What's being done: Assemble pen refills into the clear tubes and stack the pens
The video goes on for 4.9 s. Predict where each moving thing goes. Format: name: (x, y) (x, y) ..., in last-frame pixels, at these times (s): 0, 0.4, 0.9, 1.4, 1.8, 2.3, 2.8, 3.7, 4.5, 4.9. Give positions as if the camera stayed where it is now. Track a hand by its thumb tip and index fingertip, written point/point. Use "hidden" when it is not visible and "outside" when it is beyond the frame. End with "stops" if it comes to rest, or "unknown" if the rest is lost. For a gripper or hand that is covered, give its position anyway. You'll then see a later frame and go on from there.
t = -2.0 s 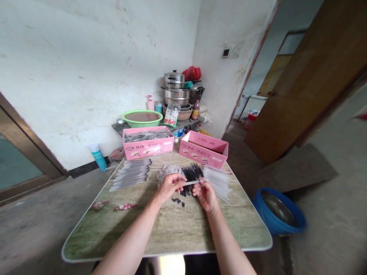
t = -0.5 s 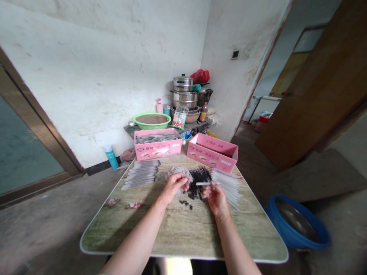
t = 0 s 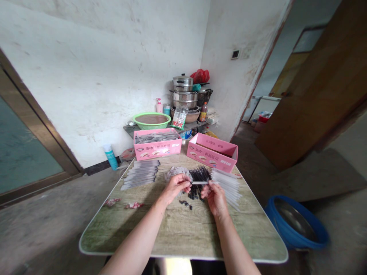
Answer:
clear pen tube: (200, 183) (200, 183) (199, 183) (198, 182) (199, 182) (198, 183) (198, 182) (199, 184) (199, 184) (206, 189)
small black pen tip: (191, 183) (190, 183) (190, 184) hidden hidden hidden hidden hidden hidden (199, 194)
left hand: (190, 183)/(190, 182) (191, 183)/(190, 183) (190, 182)/(189, 183) (191, 181)/(188, 186) (191, 182)/(189, 184) (191, 182)/(188, 183) (190, 181)/(189, 184) (190, 180)/(189, 187) (192, 184)/(190, 189) (185, 177)/(183, 178)

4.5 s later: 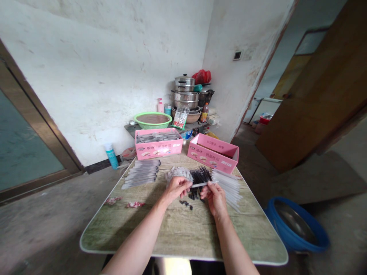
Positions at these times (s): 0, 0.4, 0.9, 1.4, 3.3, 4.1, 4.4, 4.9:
clear pen tube: (200, 185) (207, 189) (206, 186) (201, 187) hidden hidden hidden hidden
small black pen tip: hidden (200, 195) (200, 199) (206, 205) hidden hidden hidden hidden
left hand: (193, 185)/(190, 189) (185, 177)/(184, 178) (184, 189)/(183, 187) (185, 177)/(183, 177) unknown
right hand: (209, 182)/(207, 188) (210, 183)/(210, 189) (206, 184)/(206, 188) (202, 185)/(197, 188) (200, 186)/(200, 193) (207, 185)/(205, 188) (224, 196)/(223, 196) (220, 198)/(220, 200)

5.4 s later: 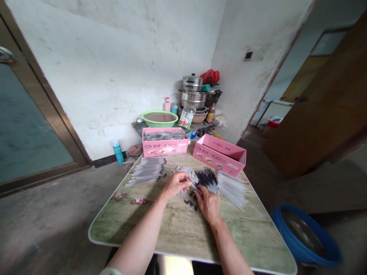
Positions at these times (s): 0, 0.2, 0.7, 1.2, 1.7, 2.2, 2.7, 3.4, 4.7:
clear pen tube: (196, 189) (196, 186) (201, 187) (216, 181) (212, 181) (219, 183) (224, 190) (224, 189) (206, 188)
thin pen refill: hidden hidden hidden hidden hidden (202, 178) (206, 184) (206, 188) hidden
left hand: (192, 183)/(191, 183) (188, 176)/(187, 177) (194, 181)/(193, 181) (203, 193)/(207, 191) (200, 191)/(199, 192) (193, 186)/(197, 183) (196, 189)/(198, 187) (196, 192)/(199, 191) (199, 188)/(199, 187)
right hand: (197, 191)/(196, 190) (202, 190)/(203, 193) (210, 186)/(206, 188) (218, 186)/(215, 195) (215, 186)/(214, 198) (219, 186)/(216, 189) (227, 187)/(227, 191) (226, 187)/(227, 191) (213, 186)/(211, 188)

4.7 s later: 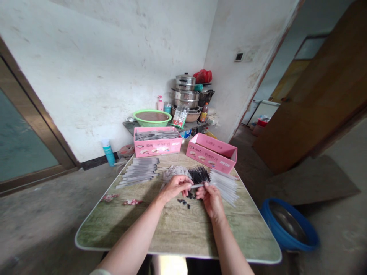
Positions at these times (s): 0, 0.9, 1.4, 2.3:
clear pen tube: (198, 186) (206, 185) (203, 184) (200, 185)
left hand: (191, 186)/(192, 185) (192, 194)/(194, 196) (191, 184)/(192, 183) (194, 185)/(191, 184)
right hand: (205, 183)/(203, 186) (212, 184)/(211, 185) (209, 183)/(208, 186) (208, 182)/(206, 185)

